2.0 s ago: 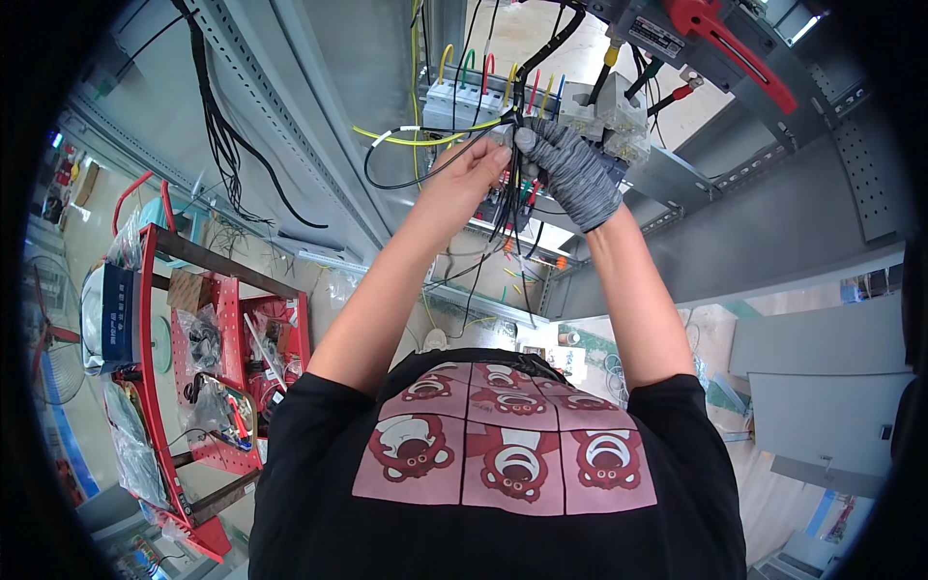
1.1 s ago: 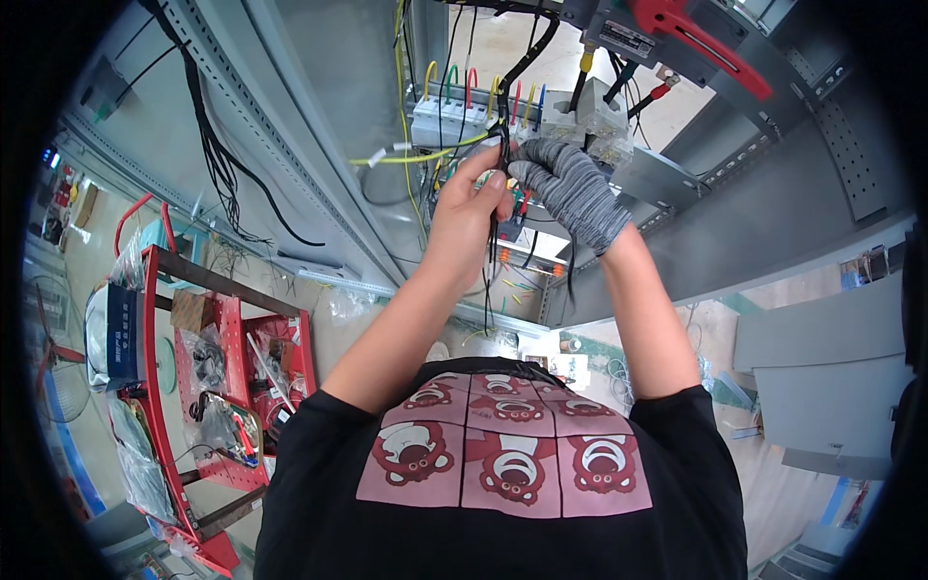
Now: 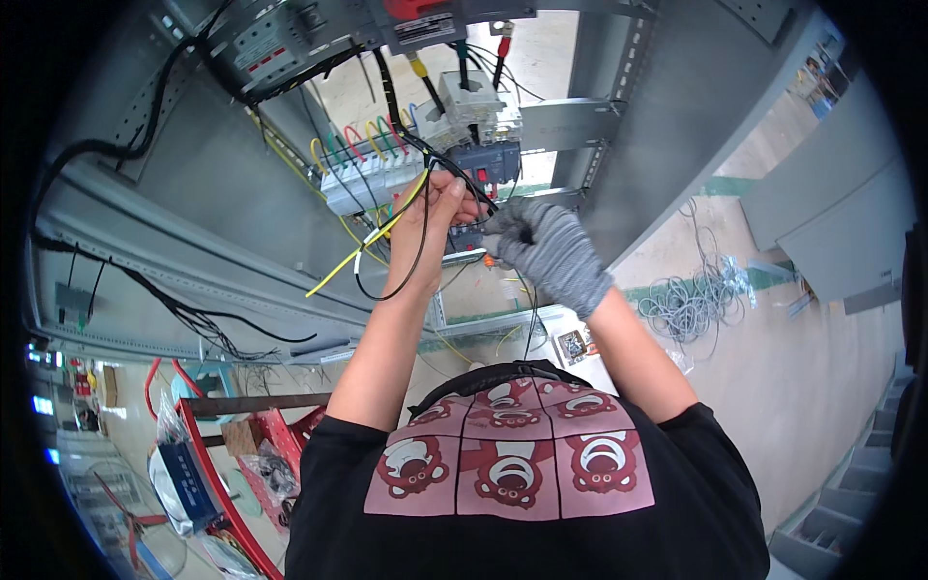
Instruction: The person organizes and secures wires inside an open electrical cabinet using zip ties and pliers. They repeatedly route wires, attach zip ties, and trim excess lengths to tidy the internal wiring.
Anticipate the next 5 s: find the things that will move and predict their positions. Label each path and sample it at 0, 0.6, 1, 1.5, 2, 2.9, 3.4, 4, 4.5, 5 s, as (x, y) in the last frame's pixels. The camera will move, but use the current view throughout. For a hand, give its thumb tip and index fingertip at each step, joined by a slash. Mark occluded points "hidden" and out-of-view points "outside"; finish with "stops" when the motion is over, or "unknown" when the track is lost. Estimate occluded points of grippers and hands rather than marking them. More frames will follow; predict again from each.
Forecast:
black wire bundle: (461, 177) (456, 174) (448, 187) (440, 191) (435, 191) (442, 178) (439, 179) (455, 186) (450, 188) (440, 184)
black spiral wrap strip: hidden hidden hidden hidden hidden (463, 289) (464, 259) (480, 255) (429, 296) (496, 252)
left hand: (460, 183)/(463, 186) (464, 189)/(457, 180) (450, 208)/(447, 186) (448, 206)/(445, 195) (437, 223)/(449, 184) (435, 207)/(434, 197) (442, 209)/(445, 215) (448, 191)/(453, 201) (435, 187)/(445, 201) (440, 193)/(443, 202)
right hand: (492, 243)/(496, 225) (476, 229)/(491, 214) (464, 218)/(463, 201) (461, 222)/(473, 216) (451, 203)/(452, 189) (463, 188)/(455, 164) (465, 190)/(459, 171) (503, 184)/(488, 181) (544, 251)/(526, 234) (475, 203)/(468, 193)

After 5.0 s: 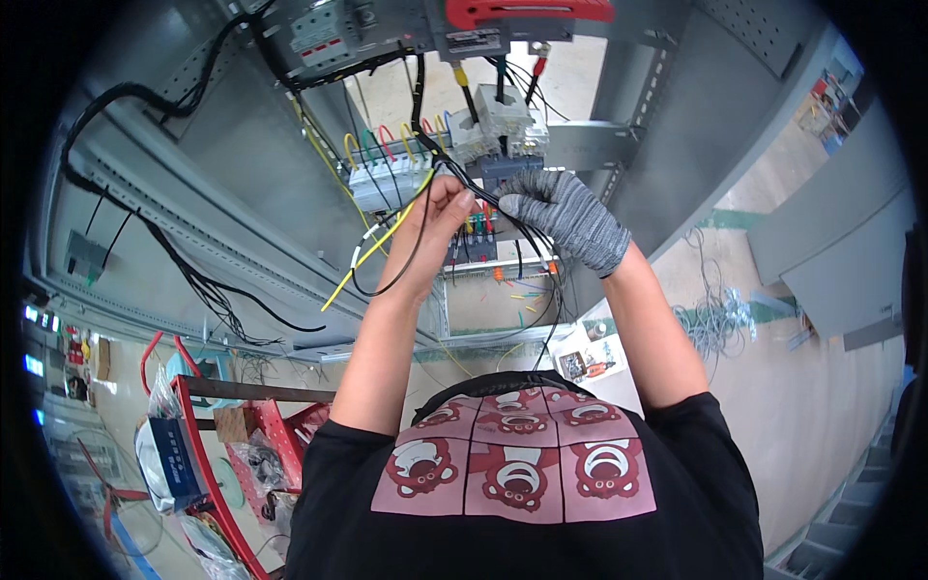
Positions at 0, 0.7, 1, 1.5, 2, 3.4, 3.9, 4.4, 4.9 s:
black spiral wrap strip: (518, 254) (483, 271) (435, 309) (425, 320) (422, 322) (421, 321) (422, 317) (450, 275) (453, 281)
left hand: (472, 194)/(472, 203) (464, 200)/(462, 210) (462, 191)/(459, 211) (469, 203)/(460, 210) (476, 195)/(462, 210) (468, 197)/(479, 207) (473, 192)/(474, 216) (458, 186)/(470, 203) (451, 181)/(468, 195)
right hand: (503, 206)/(496, 197) (493, 206)/(491, 201) (486, 210)/(485, 205) (486, 206)/(481, 187) (480, 213)/(480, 194) (487, 207)/(478, 184) (479, 177)/(470, 175) (508, 204)/(491, 204) (556, 261)/(537, 245)

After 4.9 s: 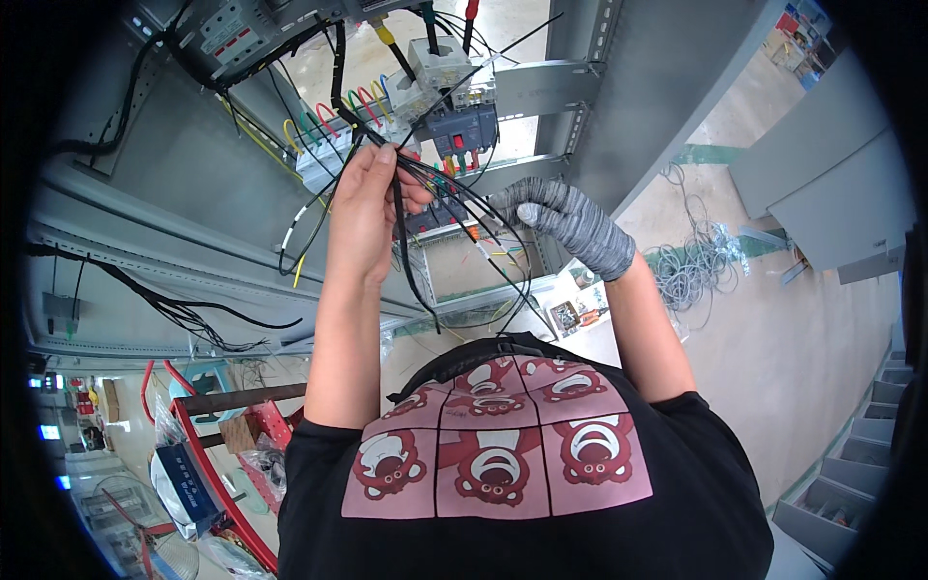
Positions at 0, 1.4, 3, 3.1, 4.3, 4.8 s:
black wire bundle: (406, 162) (392, 165) (430, 157) (432, 158) (470, 154) (452, 157)
black spiral wrap strip: (406, 254) (412, 250) (427, 275) (427, 278) (450, 208) (453, 216)
left hand: (385, 147)/(408, 159) (379, 149)/(403, 156) (409, 153)/(425, 165) (410, 153)/(425, 166) (364, 193)/(364, 176) (451, 181)/(430, 162)
right hand: (517, 214)/(496, 199) (513, 226)/(494, 204) (506, 250)/(488, 226) (506, 251)/(488, 226) (529, 235)/(511, 205) (489, 229)/(475, 211)

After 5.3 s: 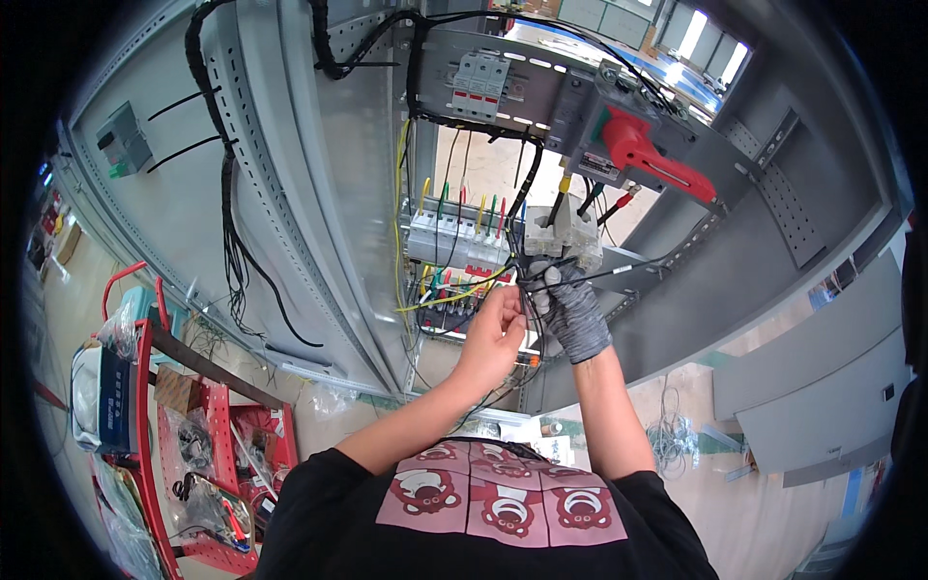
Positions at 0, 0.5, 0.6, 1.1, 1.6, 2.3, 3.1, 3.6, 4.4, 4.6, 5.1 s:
black spiral wrap strip: (533, 353) (538, 364) (550, 397) (528, 414) (545, 267) hidden hidden hidden hidden hidden hidden
left hand: (524, 316)/(522, 295) (514, 296)/(506, 282) (513, 292)/(508, 283) (510, 315)/(509, 311) (483, 301)/(488, 284) (389, 448)/(387, 432) (276, 546)/(269, 538) (140, 506)/(123, 493) (140, 523)/(122, 516) (146, 512)/(138, 507) (154, 510)/(146, 508)
right hand: (549, 274)/(539, 266) (517, 287)/(507, 275) (527, 270)/(522, 254) (516, 304)/(507, 292) (541, 275)/(544, 253) (498, 434)/(484, 414) (311, 511)/(304, 497) (303, 494)/(297, 481) (299, 494)/(296, 480) (298, 495)/(295, 481) (219, 422)/(216, 414)

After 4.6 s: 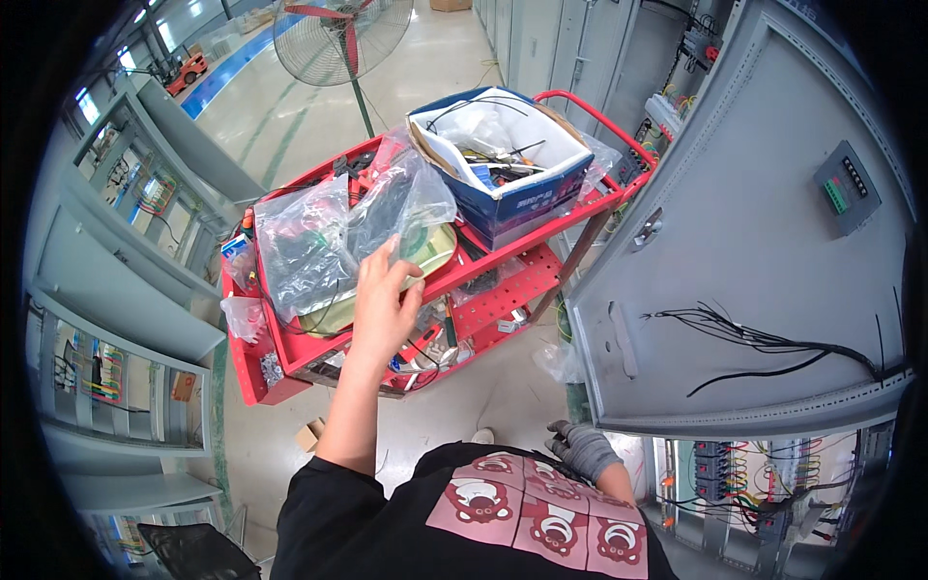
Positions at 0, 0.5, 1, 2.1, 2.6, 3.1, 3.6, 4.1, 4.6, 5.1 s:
yellow-handled cutting pliers: hidden hidden hidden (499, 113) (497, 103) (495, 93) (630, 143) (650, 490) (735, 573) (835, 478)
blue cardboard box of tools: (500, 159) (500, 159) (494, 160) (479, 162) stops
clear plastic bag of black ties: (399, 207) (398, 221) (389, 225) (356, 257) (356, 256) (373, 245) (405, 224) (513, 392) stops
left hand: (414, 286)/(412, 273) (426, 297)/(420, 285) (394, 292)/(382, 258) (382, 303)/(373, 289) (383, 302)/(372, 294) (392, 292)/(383, 282) (390, 300)/(374, 266) (664, 464)/(664, 487) (753, 576)/outside (833, 453)/(835, 454)
right hand: (549, 443)/(553, 429) (595, 346)/(593, 332) (556, 167)/(570, 141) (484, 135)/(478, 132) (492, 115)/(495, 114) (495, 96)/(498, 89) (620, 148)/(634, 141) (642, 510)/(665, 501) (721, 573)/(710, 569) (839, 480)/(837, 460)

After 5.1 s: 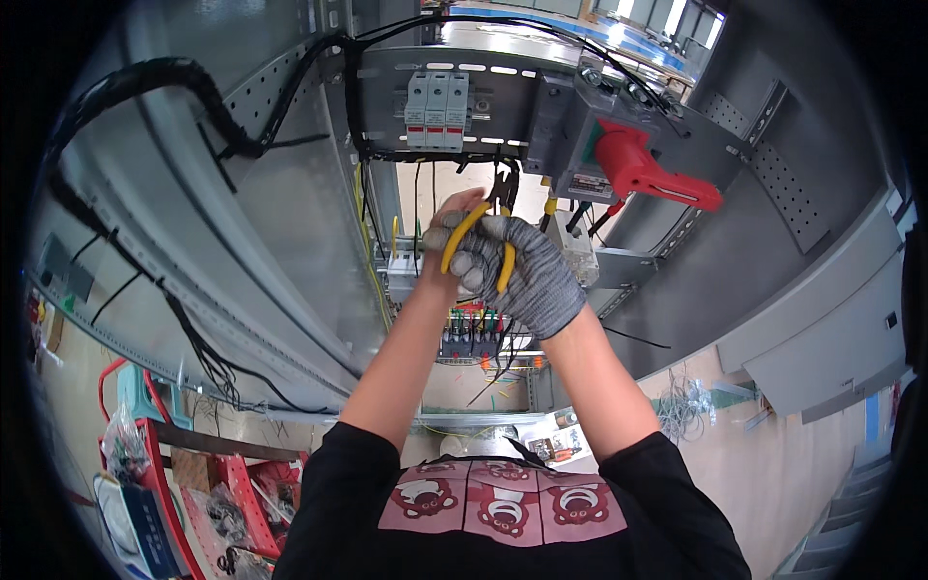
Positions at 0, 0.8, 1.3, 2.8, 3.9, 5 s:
black wire bundle: (503, 312) (508, 305) (508, 308) (457, 304) (457, 304) (466, 331)
yellow-handled cutting pliers: (487, 232) (487, 203) (507, 198) (528, 355) hidden hidden
left hand: (470, 204)/(483, 190) (489, 188)/(495, 181) (490, 187)/(497, 186) (471, 402)/(471, 395) (133, 444)/(133, 435) (463, 357)/(455, 330)
right hand: (498, 219)/(456, 223) (499, 195)/(467, 197) (510, 179)/(489, 186) (533, 346)/(497, 357) (321, 449)/(323, 440) (480, 319)/(463, 306)

